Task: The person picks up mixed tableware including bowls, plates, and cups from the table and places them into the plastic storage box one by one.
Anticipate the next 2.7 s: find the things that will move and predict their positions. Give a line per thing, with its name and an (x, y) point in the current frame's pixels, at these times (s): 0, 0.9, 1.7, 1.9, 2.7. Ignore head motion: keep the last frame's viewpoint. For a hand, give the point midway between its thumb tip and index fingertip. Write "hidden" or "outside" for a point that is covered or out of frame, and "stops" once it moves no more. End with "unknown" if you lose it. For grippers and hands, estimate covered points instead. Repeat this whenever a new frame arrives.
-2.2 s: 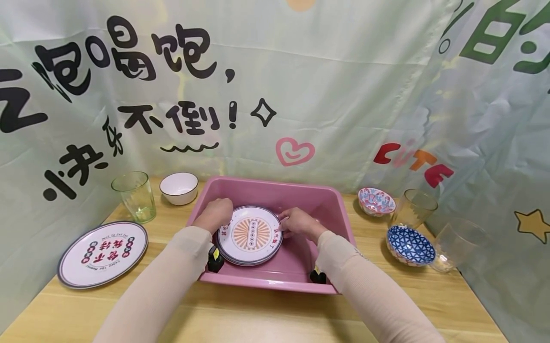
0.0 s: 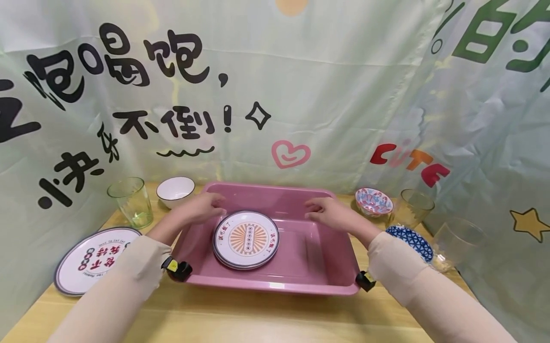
left hand: (229, 206) (203, 206) (198, 214) (196, 214) (169, 217)
right hand: (310, 211) (342, 215) (347, 221) stops

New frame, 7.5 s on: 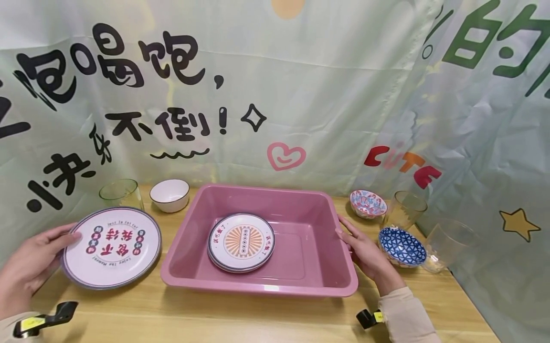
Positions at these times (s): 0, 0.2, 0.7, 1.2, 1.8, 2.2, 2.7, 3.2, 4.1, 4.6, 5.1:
white plate with red Chinese characters: (113, 248) (115, 238) (117, 217) (133, 205) (162, 195) (183, 193) (206, 194) (228, 190) (246, 195) (247, 204) (246, 214)
left hand: (84, 231) (83, 223) (82, 204) (94, 192) (128, 179) (151, 173) (179, 173) (205, 168) (225, 177) (225, 183) (225, 196)
right hand: (344, 223) (343, 223) (343, 223) (343, 223) (345, 218) (338, 204) (320, 196) (302, 182) (281, 187) (280, 197) (278, 207)

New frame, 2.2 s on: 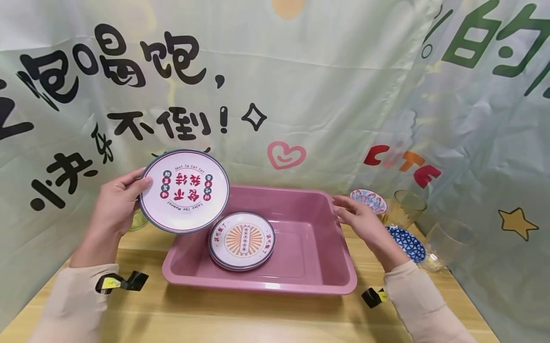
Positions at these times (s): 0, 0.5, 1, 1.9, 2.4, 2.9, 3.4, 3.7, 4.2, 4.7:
white plate with red Chinese characters: (184, 191) (207, 193) (229, 189) (246, 194) (247, 203) (247, 213) (244, 224) (244, 228) (244, 232) (243, 234)
left hand: (153, 172) (181, 172) (206, 167) (226, 176) (226, 182) (226, 195) (222, 205) (220, 209) (219, 215) (219, 217)
right hand: (338, 203) (320, 194) (302, 181) (281, 186) (280, 196) (278, 206) (276, 217) (276, 221) (276, 226) (276, 229)

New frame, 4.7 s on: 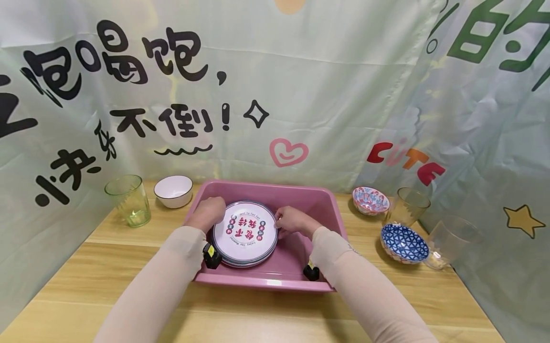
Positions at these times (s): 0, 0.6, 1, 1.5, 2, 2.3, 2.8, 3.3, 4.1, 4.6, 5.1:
left hand: (221, 214) (220, 215) (222, 217) (222, 217) (227, 216) (236, 214) (240, 201) (222, 193) (193, 195) (195, 207) (197, 209)
right hand: (278, 226) (278, 227) (278, 229) (278, 230) (278, 225) (278, 220) (287, 209) (315, 199) (368, 212) (393, 228) (417, 242)

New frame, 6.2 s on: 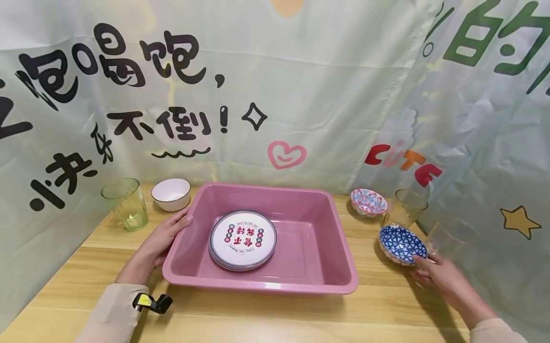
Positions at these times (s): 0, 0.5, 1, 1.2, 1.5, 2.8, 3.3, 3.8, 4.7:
blue patterned bowl: (402, 246) (402, 245) (400, 247) (398, 247) (396, 246) (373, 211) (349, 197) (328, 194) (303, 195)
left hand: (195, 211) (195, 211) (195, 211) (195, 211) (196, 211) (207, 195) (233, 184) (261, 182) (284, 183)
right hand: (428, 255) (420, 260) (420, 261) (420, 260) (417, 259) (397, 215) (372, 198) (350, 196) (324, 198)

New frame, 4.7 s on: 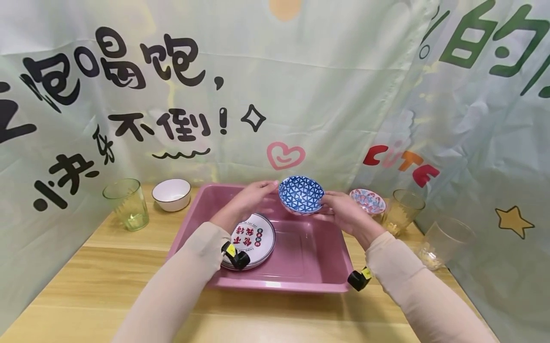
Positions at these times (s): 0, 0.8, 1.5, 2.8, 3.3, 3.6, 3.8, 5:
blue patterned bowl: (301, 195) (293, 203) (288, 217) (290, 226) stops
left hand: (283, 184) (284, 195) (279, 212) (280, 218) (281, 216) (283, 214) (283, 212) (234, 196)
right hand: (322, 198) (313, 204) (308, 221) (311, 225) unknown

